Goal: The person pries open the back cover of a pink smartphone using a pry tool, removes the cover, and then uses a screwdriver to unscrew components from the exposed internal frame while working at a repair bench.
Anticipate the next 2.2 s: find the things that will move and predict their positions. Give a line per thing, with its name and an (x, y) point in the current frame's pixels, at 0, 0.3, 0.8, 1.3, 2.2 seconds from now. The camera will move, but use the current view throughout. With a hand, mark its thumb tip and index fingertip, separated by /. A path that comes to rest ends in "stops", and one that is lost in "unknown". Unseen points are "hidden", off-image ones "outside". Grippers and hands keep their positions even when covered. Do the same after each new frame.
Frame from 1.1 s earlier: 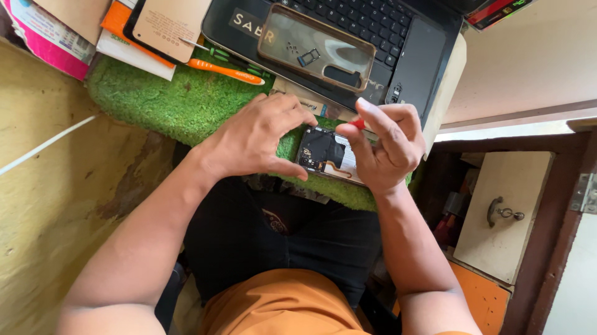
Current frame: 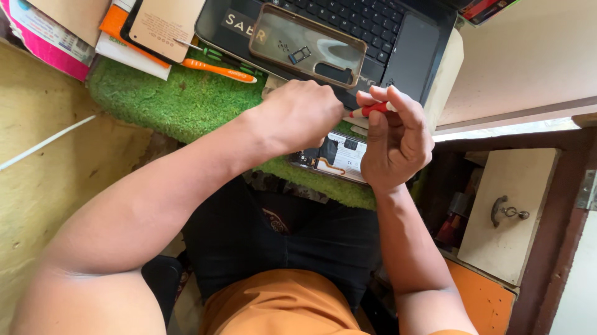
left hand: (319, 123)/(319, 125) (332, 123)/(322, 128) (310, 118)/(310, 116) (312, 125)/(311, 123) (315, 130)/(316, 130)
right hand: (375, 109)/(391, 89) (378, 110)/(398, 89) stops

